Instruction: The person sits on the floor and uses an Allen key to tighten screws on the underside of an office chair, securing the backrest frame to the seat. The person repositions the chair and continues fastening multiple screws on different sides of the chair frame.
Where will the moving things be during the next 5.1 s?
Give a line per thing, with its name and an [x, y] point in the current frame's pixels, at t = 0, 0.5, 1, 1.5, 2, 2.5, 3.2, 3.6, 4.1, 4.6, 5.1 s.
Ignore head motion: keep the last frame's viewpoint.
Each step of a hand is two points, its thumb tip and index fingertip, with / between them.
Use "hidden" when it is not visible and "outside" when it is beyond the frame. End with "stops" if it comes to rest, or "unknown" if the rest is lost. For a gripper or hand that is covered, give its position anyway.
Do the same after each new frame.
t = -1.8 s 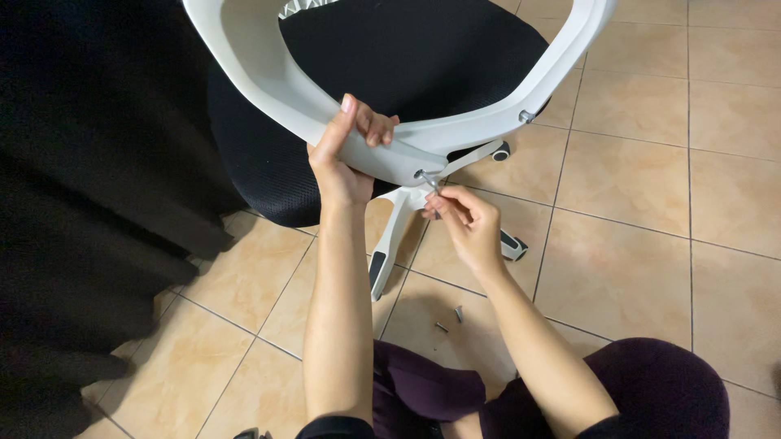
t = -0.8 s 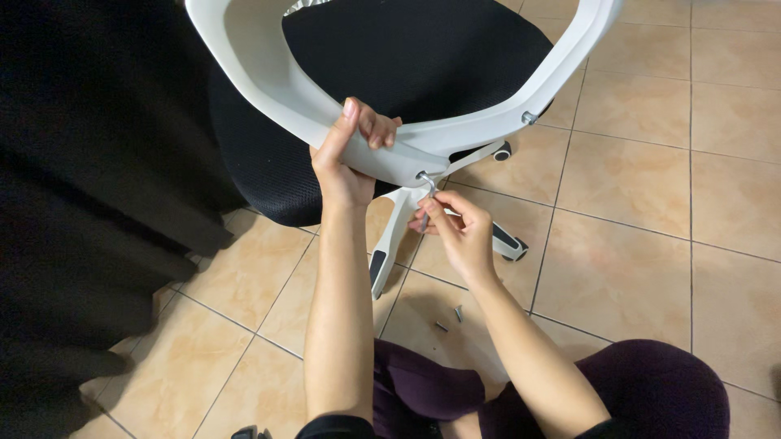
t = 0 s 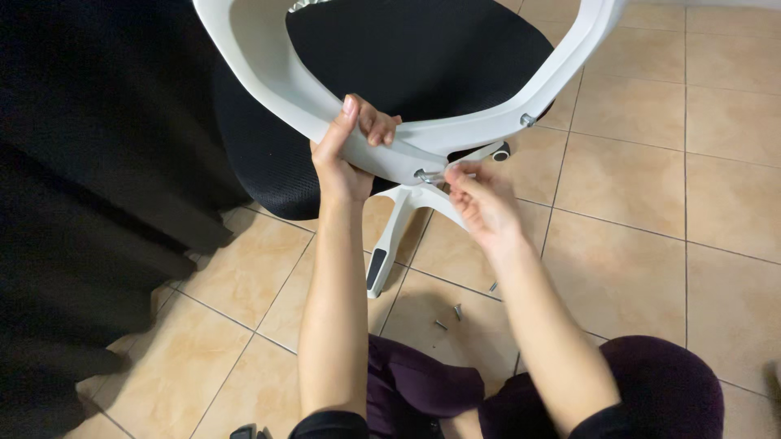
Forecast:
silver Allen key: [447, 178] [460, 168] [448, 179] [439, 185] [438, 185] [453, 178] [455, 165] [452, 157] [404, 188] [419, 197] [449, 172]
left hand: [347, 99]/[360, 128] [373, 98]/[379, 127] [372, 101]/[380, 128] [368, 104]/[377, 131] [362, 103]/[371, 131] [354, 103]/[366, 131] [354, 104]/[366, 132] [356, 104]/[367, 131] [351, 104]/[364, 129] [337, 107]/[358, 131] [351, 107]/[363, 135]
right hand: [451, 172]/[453, 167] [477, 160]/[468, 155] [466, 177]/[461, 171] [458, 190]/[449, 183] [459, 190]/[447, 184] [467, 170]/[460, 174] [464, 149]/[459, 154] [452, 138]/[450, 145] [377, 200]/[383, 183] [410, 220]/[419, 210] [477, 157]/[480, 152]

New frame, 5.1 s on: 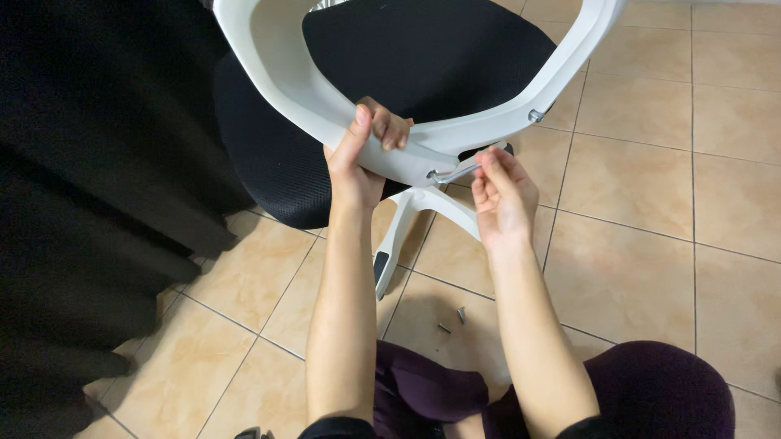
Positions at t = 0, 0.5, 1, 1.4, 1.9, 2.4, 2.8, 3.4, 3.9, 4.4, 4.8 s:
silver Allen key: [460, 173] [451, 163] [423, 176] [423, 199] [448, 193] [444, 182] [448, 162] [440, 184] [459, 217] [465, 204] [452, 203]
black and white office chair: [390, 98] [395, 91] [402, 93] [401, 93] [393, 96] [391, 90] [398, 88] [395, 87] [393, 84] [396, 115] [392, 124]
silver screw: [432, 174] [432, 171] [446, 167] [438, 169] [429, 176] [419, 172] [434, 163] [442, 165] [442, 165] [442, 165] [427, 189]
left hand: [363, 110]/[374, 137] [350, 108]/[367, 134] [357, 133]/[375, 141] [356, 131]/[373, 137] [371, 129]/[372, 138] [362, 138]/[360, 133] [387, 126]/[389, 123] [385, 133]/[385, 126] [376, 142]/[376, 133] [390, 158]/[388, 156] [386, 177]/[379, 164]
right hand: [489, 158]/[492, 153] [463, 139]/[467, 130] [419, 183]/[412, 166] [397, 221]/[405, 212] [461, 206]/[463, 196] [468, 181]/[471, 171] [458, 141]/[467, 125] [442, 187]/[447, 177] [490, 196]/[489, 191] [498, 191]/[497, 186] [486, 183]/[483, 185]

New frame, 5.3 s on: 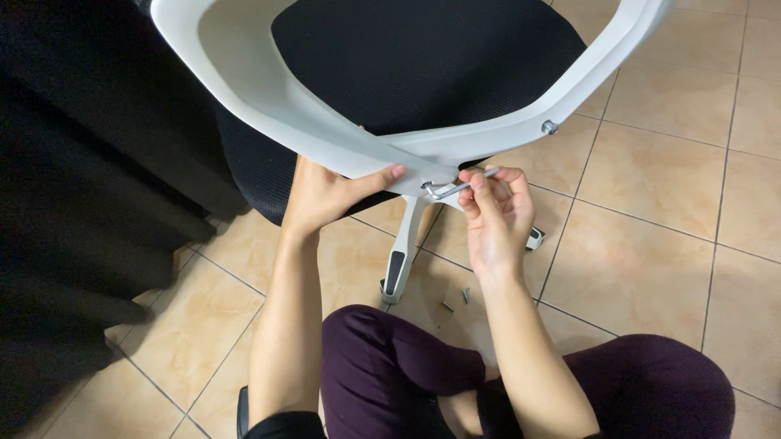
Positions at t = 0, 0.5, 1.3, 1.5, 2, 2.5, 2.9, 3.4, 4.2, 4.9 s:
silver Allen key: [456, 189] [435, 180] [422, 221] [431, 214] [469, 183] [425, 218] [449, 214] [445, 176] [435, 213] [464, 191]
silver screw: [427, 185] [436, 186] [435, 187] [428, 186] [444, 182] [439, 183] [440, 186] [438, 174] [434, 183] [437, 183]
left hand: [398, 173]/[376, 155] [394, 174]/[374, 159] [393, 171]/[373, 156] [386, 161]/[366, 146] [404, 162]/[387, 155] [399, 157]/[381, 153] [403, 158]/[386, 156] [401, 157]/[385, 155] [390, 156]/[375, 154] [392, 157]/[378, 154]
right hand: [480, 177]/[491, 173] [442, 172]/[448, 151] [403, 242]/[427, 226] [433, 235]/[436, 228] [500, 163]/[506, 155] [394, 238]/[391, 231] [453, 234]/[458, 226] [453, 170]/[461, 150] [418, 236]/[424, 227] [491, 180]/[498, 165]

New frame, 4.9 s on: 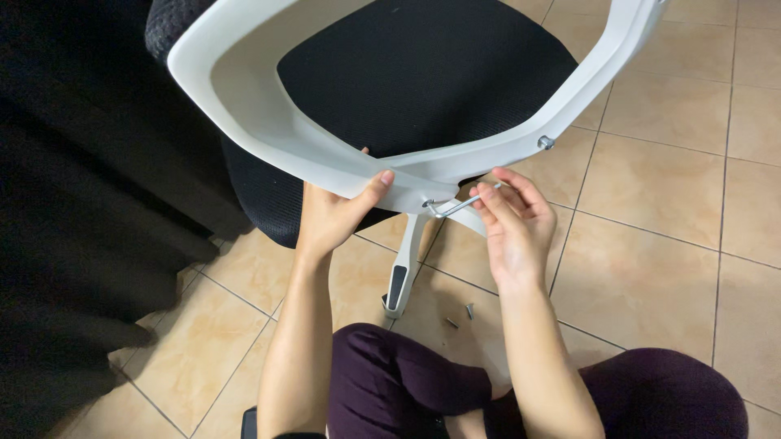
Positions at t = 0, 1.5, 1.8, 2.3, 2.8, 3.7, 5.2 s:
silver Allen key: [461, 205] [440, 200] [428, 230] [451, 221] [458, 214] [473, 198] [482, 168]
right hand: [487, 193]/[493, 179] [445, 186]/[452, 166] [391, 255]/[390, 247] [465, 232]/[475, 216] [419, 211]/[418, 197] [488, 193]/[499, 168] [430, 206]/[444, 199]

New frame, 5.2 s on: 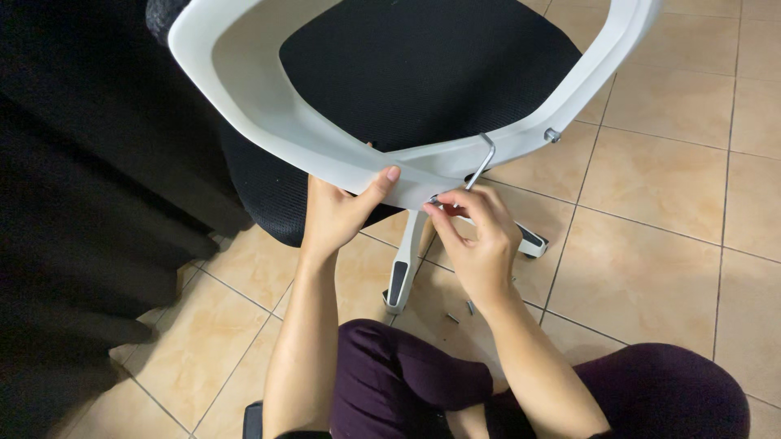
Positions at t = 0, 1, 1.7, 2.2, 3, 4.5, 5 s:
silver Allen key: [483, 165] [454, 161] [491, 285] [491, 291] [564, 173] [554, 163] [537, 172]
black and white office chair: [403, 117] [401, 117] [399, 151] [396, 163] [387, 104] stops
silver screw: [436, 201] [438, 202] [468, 281] [481, 316] stops
silver screw: [552, 135] [552, 135] [552, 135] [552, 135] [552, 135] [532, 145] [528, 147]
left hand: [395, 169]/[379, 164] [398, 170]/[388, 166] [388, 170]/[371, 164] [387, 172]/[368, 166] [329, 167]/[317, 154] [347, 173]/[333, 159] [347, 174]/[333, 157]
right hand: [431, 203]/[445, 196] [431, 205]/[445, 198] [488, 305]/[493, 300] [490, 298]/[487, 295] [622, 162]/[599, 164] [594, 173]/[581, 168] [560, 197]/[551, 186]

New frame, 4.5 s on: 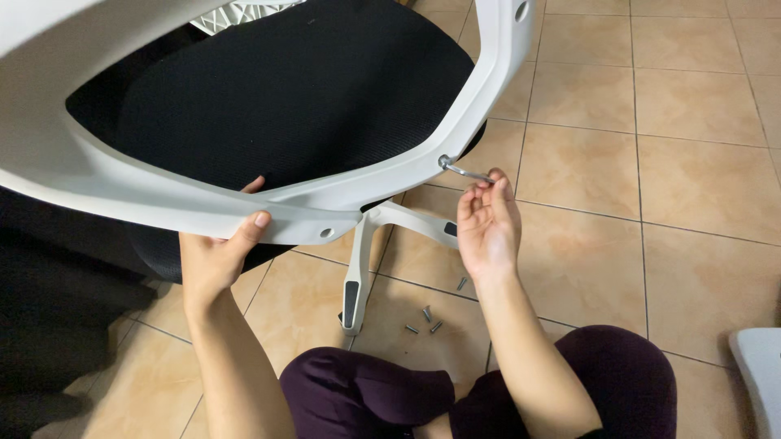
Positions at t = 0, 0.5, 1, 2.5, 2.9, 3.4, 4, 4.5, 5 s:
silver Allen key: [471, 174] [459, 184] [467, 190] [464, 190] [458, 191] [466, 183] [450, 151] [453, 193] [453, 192]
right hand: [507, 180]/[495, 176] [483, 204]/[474, 195] [486, 211]/[478, 203] [461, 211]/[456, 206] [451, 214]/[444, 211] [465, 205]/[457, 201] [451, 145]/[457, 129] [439, 217]/[432, 209] [445, 221]/[454, 206]

